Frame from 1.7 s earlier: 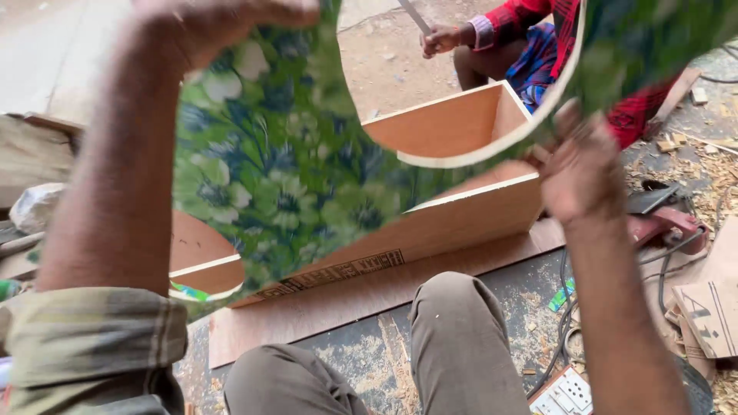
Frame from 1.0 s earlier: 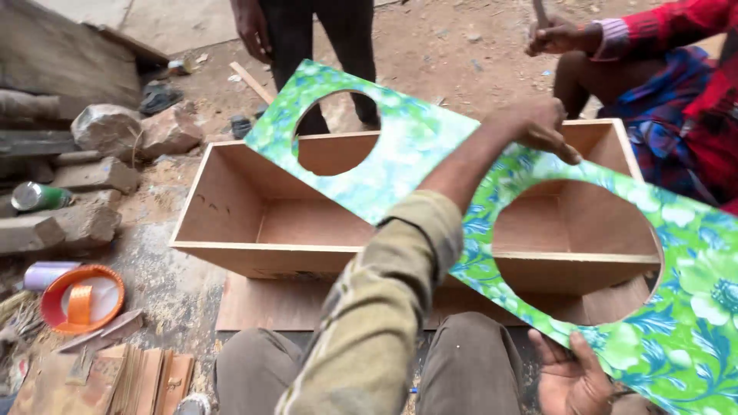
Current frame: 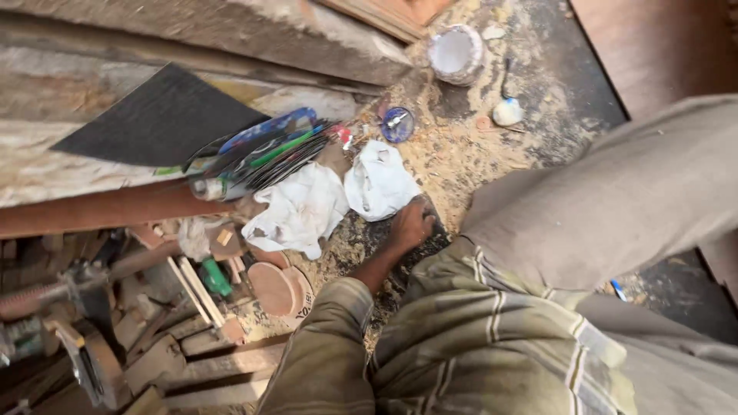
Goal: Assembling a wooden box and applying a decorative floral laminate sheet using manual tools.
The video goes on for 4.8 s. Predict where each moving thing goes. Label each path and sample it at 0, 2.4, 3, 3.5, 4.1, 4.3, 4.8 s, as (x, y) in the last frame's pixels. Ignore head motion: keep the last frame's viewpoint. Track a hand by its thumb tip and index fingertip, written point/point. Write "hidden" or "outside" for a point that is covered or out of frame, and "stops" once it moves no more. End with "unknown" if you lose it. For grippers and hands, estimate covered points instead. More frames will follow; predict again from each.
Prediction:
left hand: (427, 219)/(421, 208) (614, 123)/(587, 108) (728, 217)/(726, 192) outside outside outside outside

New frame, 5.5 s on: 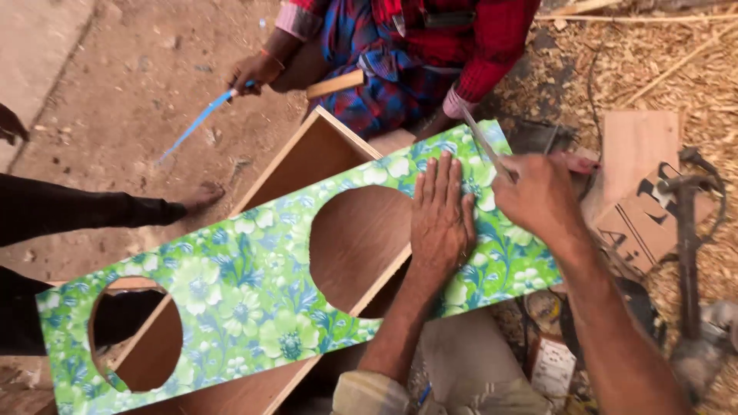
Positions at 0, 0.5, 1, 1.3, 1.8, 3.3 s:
green floral laminated panel with two round holes: (265, 282) (279, 284) (276, 271) (248, 288) (269, 324) (268, 319)
flat metal file: (489, 152) (515, 211) (537, 236) (515, 253) (553, 300) (477, 189)
left hand: (479, 199)/(466, 163) (477, 196)/(464, 161) (469, 193)/(455, 159) (465, 194)/(446, 159) (459, 198)/(407, 158) (452, 227)/(427, 193)
right hand: (502, 181)/(500, 167) (519, 234)/(523, 217) (536, 284)/(535, 263) (539, 290)/(542, 280) (565, 338)/(566, 321) (481, 198)/(480, 190)

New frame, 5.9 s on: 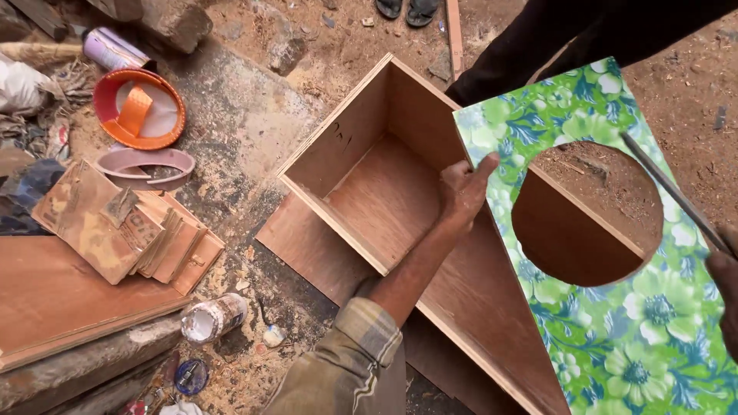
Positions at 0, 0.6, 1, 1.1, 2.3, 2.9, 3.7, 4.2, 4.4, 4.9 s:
green floral laminated panel with two round holes: (634, 334) (515, 224) (498, 211) (491, 211) (491, 190) (470, 200) (498, 198) (496, 202) (494, 206) (499, 213)
flat metal file: (677, 194) (484, 111) (495, 115) (487, 104) (566, 106) (553, 115) (530, 98) (593, 77) (562, 95) (613, 75)
left hand: (502, 165)/(492, 184) (488, 155)/(479, 183) (483, 151)/(476, 176) (482, 150)/(479, 175) (454, 143)/(457, 169) (463, 149)/(464, 175) (451, 152)/(455, 174) (453, 153)/(455, 176) (452, 152)/(456, 172) (455, 153)/(452, 177)
right hand: (698, 236)/(693, 227) (506, 120)/(520, 113) (523, 113)/(534, 109) (513, 104)/(525, 102) (612, 98)/(618, 98) (598, 99)/(607, 99) (568, 69)/(579, 78) (630, 64)/(647, 68) (601, 72)/(614, 76) (696, 197)/(685, 193)

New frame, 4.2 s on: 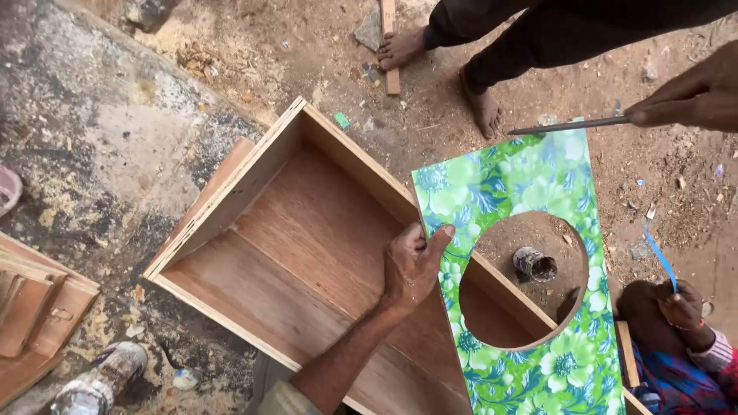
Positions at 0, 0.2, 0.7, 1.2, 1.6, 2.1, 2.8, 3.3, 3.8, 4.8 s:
green floral laminated panel with two round holes: (548, 380) (552, 397) (553, 399) outside outside (549, 377) (574, 306) (582, 272) (587, 260) (584, 256)
flat metal file: (577, 124) (542, 136) (576, 102) (576, 129) (524, 179) (502, 249) (515, 252) (526, 251) (507, 304) (519, 291)
left hand: (451, 233)/(444, 246) (453, 237)/(448, 246) (455, 237)/(442, 251) (506, 294)/(501, 293) (525, 279)/(521, 272) (468, 297)/(463, 264) (559, 151)/(556, 68) (529, 88)/(514, 81) (547, 99)/(512, 69) (519, 133)/(513, 84)
right hand: (621, 126)/(627, 125) (590, 126)/(594, 124) (627, 236)/(619, 229) (698, 323)/(691, 318) (562, 181)/(561, 169) (529, 257)/(527, 247) (539, 283)/(545, 276) (572, 262)/(570, 243) (538, 327)/(530, 310) (555, 316)/(545, 305)

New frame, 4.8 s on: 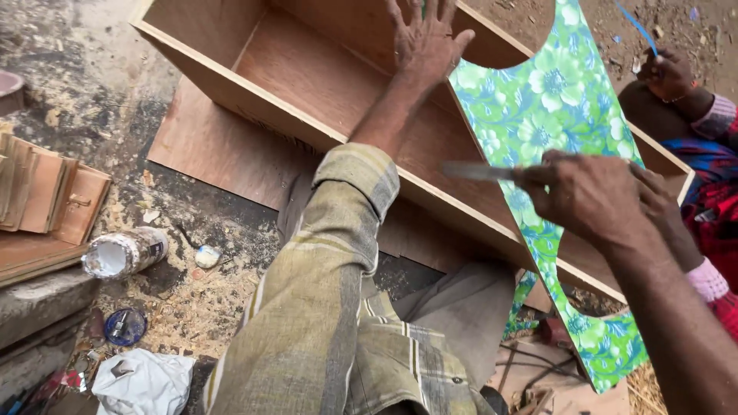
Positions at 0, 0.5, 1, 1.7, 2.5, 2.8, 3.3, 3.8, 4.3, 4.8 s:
green floral laminated panel with two round holes: (551, 133) (554, 135) (559, 137) (536, 126) (527, 132) (529, 129) (530, 127) (524, 135) (504, 127) (509, 118)
flat metal file: (490, 173) (576, 214) (558, 269) (553, 240) (505, 229) (505, 187) (506, 235) (531, 255) (552, 237) (566, 260)
left hand: (470, 31)/outside (455, 25)/(383, 16) (436, 60)/(421, 84) (493, 109)/(455, 82) (497, 92)/(458, 62) (492, 104)/(457, 72) (506, 88)/(468, 57) (488, 103)/(451, 70) (462, 101)/(421, 76) (469, 100)/(426, 81)
right hand: (526, 185)/(517, 180) (618, 186)/(607, 172) (621, 178)/(613, 152) (570, 277)/(584, 248) (531, 234)/(519, 230) (534, 205)/(528, 200) (540, 232)/(532, 239) (560, 264)/(548, 254) (591, 246)/(585, 242) (606, 267)/(605, 261)

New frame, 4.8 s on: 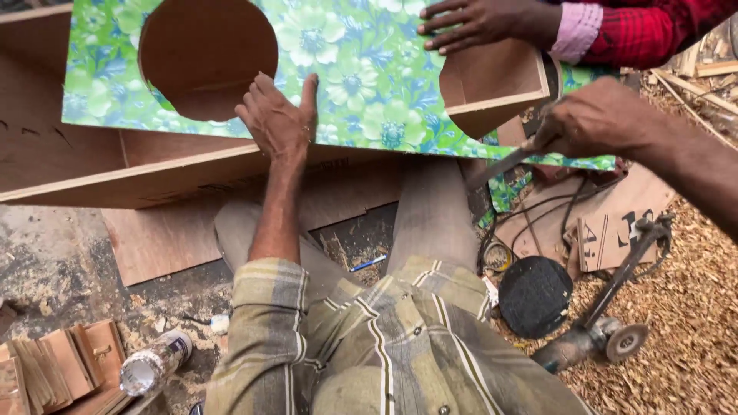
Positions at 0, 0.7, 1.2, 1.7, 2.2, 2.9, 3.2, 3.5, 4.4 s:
green floral laminated panel with two round holes: (363, 69) (356, 67) (344, 77) (339, 91) (338, 92) (379, 52) stops
flat metal file: (505, 165) (538, 154) (559, 176) (597, 196) (596, 206) (554, 242) (539, 260) (511, 245) (509, 250)
left hand: (316, 77)/(273, 85) (304, 82)/(259, 90) (292, 92)/(247, 98) (289, 106)/(245, 116) (286, 110)/(242, 116) (550, 157)/(547, 96) (631, 150)/(667, 122) (473, 153)/(487, 107) (536, 217)/(558, 181)
right hand: (543, 151)/(546, 144) (575, 172)/(574, 158) (597, 171)/(597, 168) (622, 182)/(649, 189) (640, 191)/(651, 195) (566, 270)/(576, 264) (549, 284)/(560, 283) (525, 270)/(535, 267) (478, 193)/(480, 188)

